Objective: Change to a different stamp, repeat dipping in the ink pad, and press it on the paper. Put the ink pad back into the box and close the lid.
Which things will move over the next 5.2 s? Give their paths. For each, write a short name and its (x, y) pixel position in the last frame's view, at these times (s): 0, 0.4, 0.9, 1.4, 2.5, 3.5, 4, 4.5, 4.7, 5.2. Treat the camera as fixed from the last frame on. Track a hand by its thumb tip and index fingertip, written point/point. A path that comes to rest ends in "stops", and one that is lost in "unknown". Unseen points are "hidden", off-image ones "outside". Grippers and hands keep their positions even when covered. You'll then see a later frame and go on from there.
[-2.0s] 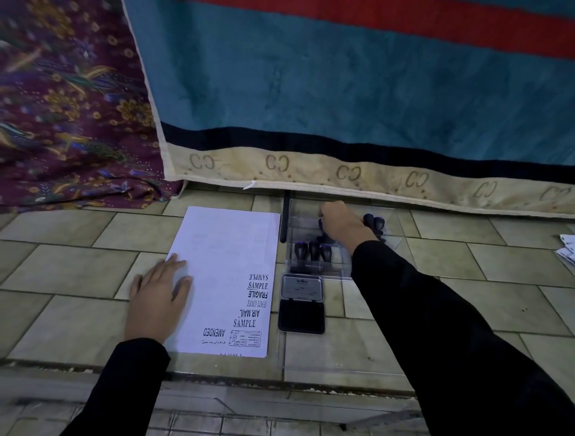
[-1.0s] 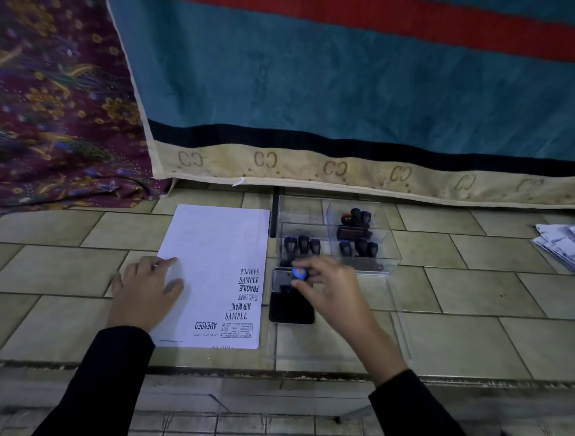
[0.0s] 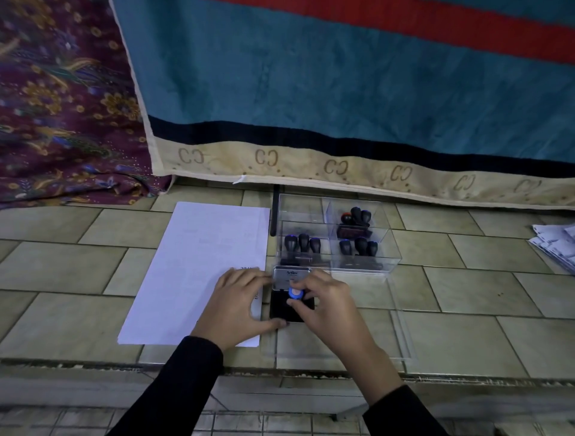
blue-topped black rubber stamp: (296, 295) (295, 301) (292, 294) (207, 300) (198, 314) (329, 222) (315, 240) stops
left hand: (288, 321)/(276, 279) (289, 320)/(276, 282) (207, 265)/(203, 253) (174, 274)/(170, 260) (174, 274)/(170, 260) (175, 274)/(171, 261) (177, 278)/(166, 269) (179, 280)/(171, 261) (204, 273)/(194, 255) (291, 322)/(271, 255)
right hand: (289, 300)/(292, 290) (290, 305)/(291, 296) (291, 299)/(286, 282) (208, 296)/(199, 283) (219, 308)/(202, 310) (328, 218)/(327, 207) (314, 236)/(314, 233) (320, 241)/(318, 234) (316, 270)/(313, 269) (312, 271)/(312, 269)

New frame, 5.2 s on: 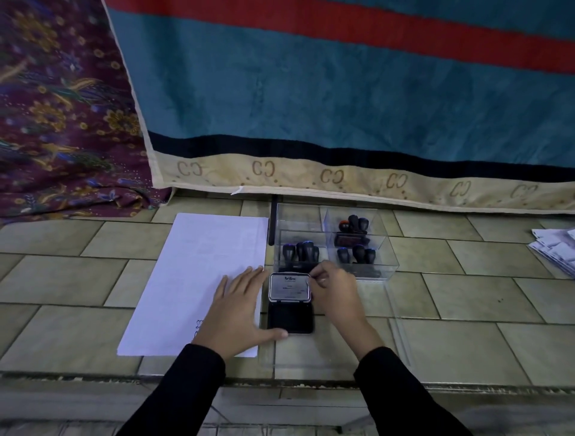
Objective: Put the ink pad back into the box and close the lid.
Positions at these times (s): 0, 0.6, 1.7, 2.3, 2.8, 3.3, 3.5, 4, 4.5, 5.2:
Artline ink pad: (290, 308) (289, 316) (301, 236) (298, 226) (297, 228) (302, 229) stops
clear plastic lid: (334, 328) (334, 328) (334, 328) (334, 328) (334, 328) (334, 328) (334, 328) (335, 329) (335, 230) (334, 232)
left hand: (289, 331)/(269, 264) (287, 334)/(278, 295) (255, 273)/(250, 262) (254, 273)/(250, 261) (254, 273)/(250, 262) (240, 256)/(244, 247) (265, 295)/(265, 304) (264, 319)/(259, 326) (269, 236)/(270, 226) (277, 235)/(273, 226)
right hand: (310, 279)/(310, 278) (300, 312)/(297, 302) (298, 250)/(300, 222) (301, 238)/(298, 222) (305, 238)/(302, 226) (344, 251)/(342, 251) (387, 293)/(393, 285) (396, 315)/(410, 329) (397, 240)/(391, 225) (388, 239)/(385, 232)

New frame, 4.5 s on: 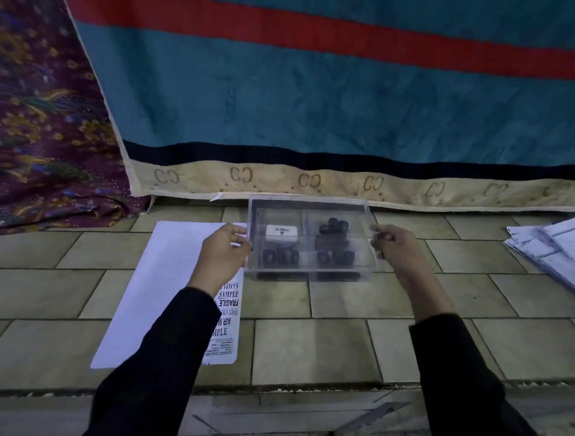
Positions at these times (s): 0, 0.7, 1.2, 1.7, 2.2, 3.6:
blue-topped black rubber stamp: (287, 255) (287, 255) (287, 255) (287, 255) (287, 255) (288, 282)
Artline ink pad: (281, 234) (281, 234) (281, 234) (281, 234) (281, 234) (281, 256)
clear plastic lid: (310, 234) (312, 235) (312, 236) (312, 236) (312, 237) (316, 266)
clear plastic compartment box: (311, 249) (311, 249) (311, 249) (311, 249) (312, 249) (316, 277)
left hand: (246, 242)/(247, 232) (256, 240)/(252, 232) (257, 242)/(254, 235) (257, 241)/(251, 233) (255, 245)/(255, 243) (251, 269)/(246, 258)
right hand: (373, 241)/(367, 226) (367, 240)/(365, 234) (365, 244)/(364, 234) (369, 235)/(365, 228) (369, 238)/(366, 233) (378, 265)/(374, 264)

